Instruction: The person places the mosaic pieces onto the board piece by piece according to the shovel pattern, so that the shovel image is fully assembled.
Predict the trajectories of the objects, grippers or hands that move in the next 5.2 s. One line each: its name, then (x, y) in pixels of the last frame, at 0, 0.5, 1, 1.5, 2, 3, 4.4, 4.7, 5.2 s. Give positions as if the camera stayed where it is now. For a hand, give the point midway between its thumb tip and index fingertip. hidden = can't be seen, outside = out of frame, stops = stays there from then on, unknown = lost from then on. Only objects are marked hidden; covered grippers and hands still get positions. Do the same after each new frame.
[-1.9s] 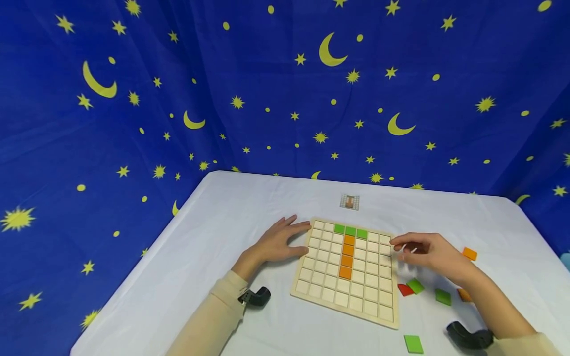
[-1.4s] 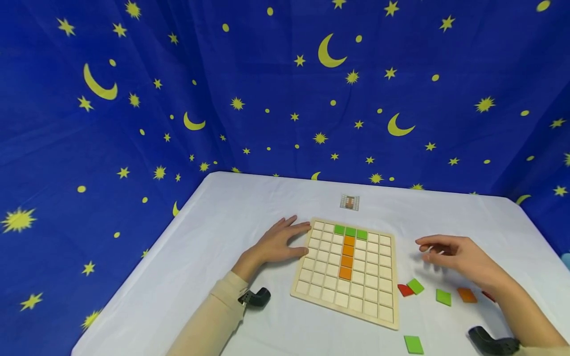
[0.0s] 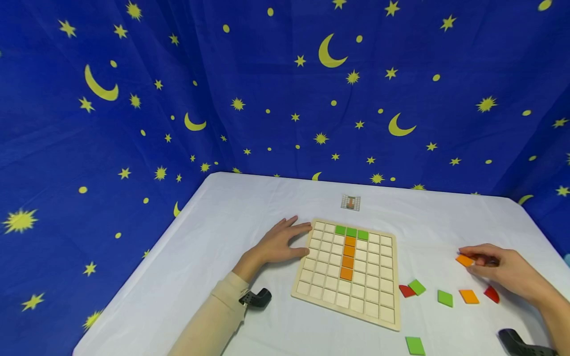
orange square mosaic tile: (465, 261) (464, 261) (459, 259) (450, 256) (437, 254) (402, 252) (363, 255) (357, 257) (342, 264)
right hand: (461, 260) (459, 261) (452, 259) (445, 257) (431, 255) (398, 252) (360, 257) (353, 258) (338, 264)

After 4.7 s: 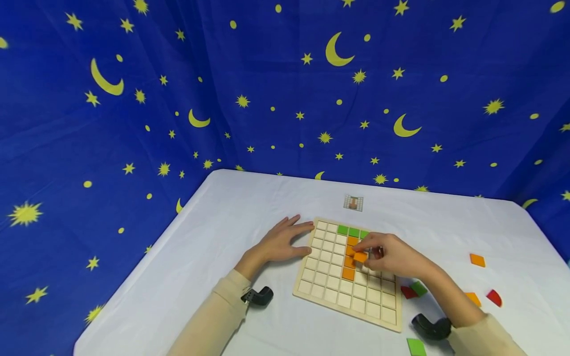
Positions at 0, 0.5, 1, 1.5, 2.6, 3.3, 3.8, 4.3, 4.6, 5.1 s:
orange square mosaic tile: (360, 257) (344, 264) (336, 269) stops
right hand: (356, 258) (340, 264) (332, 269) (331, 272) (346, 261) (370, 260) (393, 263) (409, 265) (415, 268) (427, 271)

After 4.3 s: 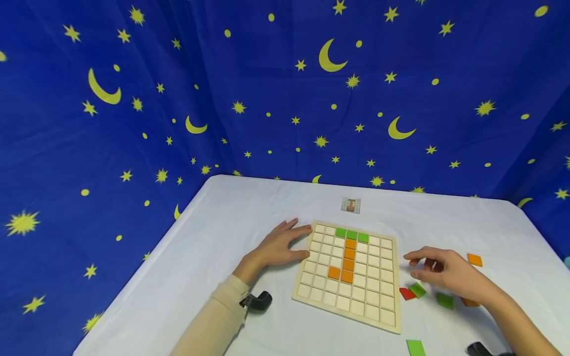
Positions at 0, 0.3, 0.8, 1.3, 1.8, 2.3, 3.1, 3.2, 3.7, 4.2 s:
orange square mosaic tile: (469, 302) (469, 302) (469, 302) (469, 302) (469, 302) (469, 297) (467, 294) (466, 293) (463, 290) (448, 287)
right hand: (406, 267) (413, 269) (425, 272) (444, 274) (461, 284) (466, 299) (465, 297) (464, 296) (460, 291) (443, 287)

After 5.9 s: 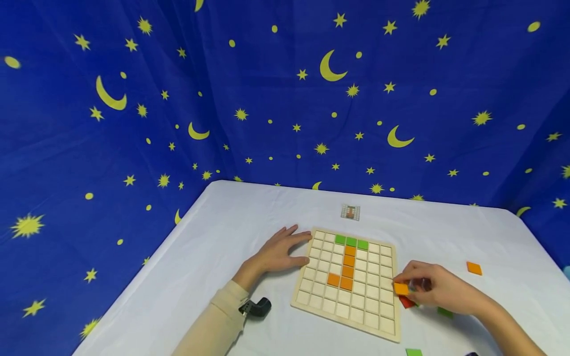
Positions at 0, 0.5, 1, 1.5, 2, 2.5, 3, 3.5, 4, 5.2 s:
orange square mosaic tile: (402, 289) (388, 286) (372, 286) (364, 287) stops
right hand: (398, 290) (383, 288) (368, 287) (360, 289) (356, 288) (360, 285) (376, 281) (395, 278) (409, 275) (433, 272)

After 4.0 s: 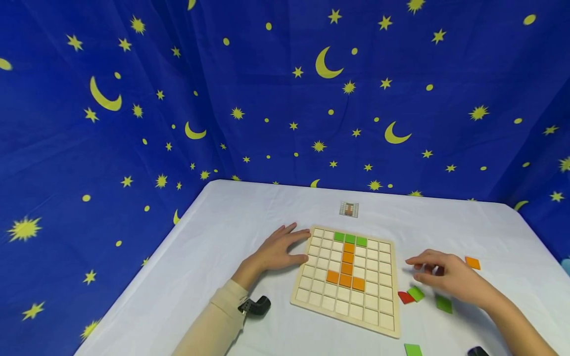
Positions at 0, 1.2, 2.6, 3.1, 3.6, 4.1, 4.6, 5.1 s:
orange square mosaic tile: (472, 263) hidden (472, 262) (472, 262) (467, 263) (464, 263) (449, 261) (426, 263)
right hand: (407, 271) (432, 268) (467, 259) (472, 264) (468, 264) (461, 262) (445, 262) (420, 262)

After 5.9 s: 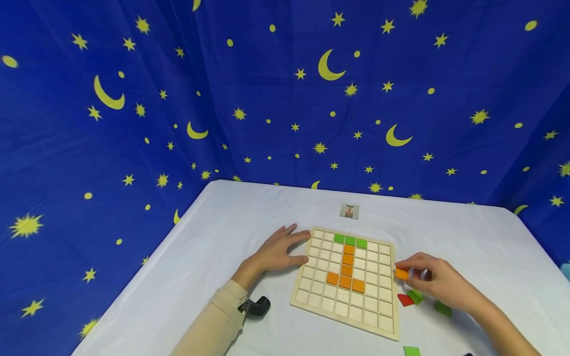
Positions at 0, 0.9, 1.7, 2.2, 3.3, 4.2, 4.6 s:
orange square mosaic tile: (402, 274) (383, 279) (363, 285) (353, 291) (344, 294) stops
right hand: (398, 274) (379, 280) (360, 286) (349, 292) (340, 296) (350, 295) (366, 289)

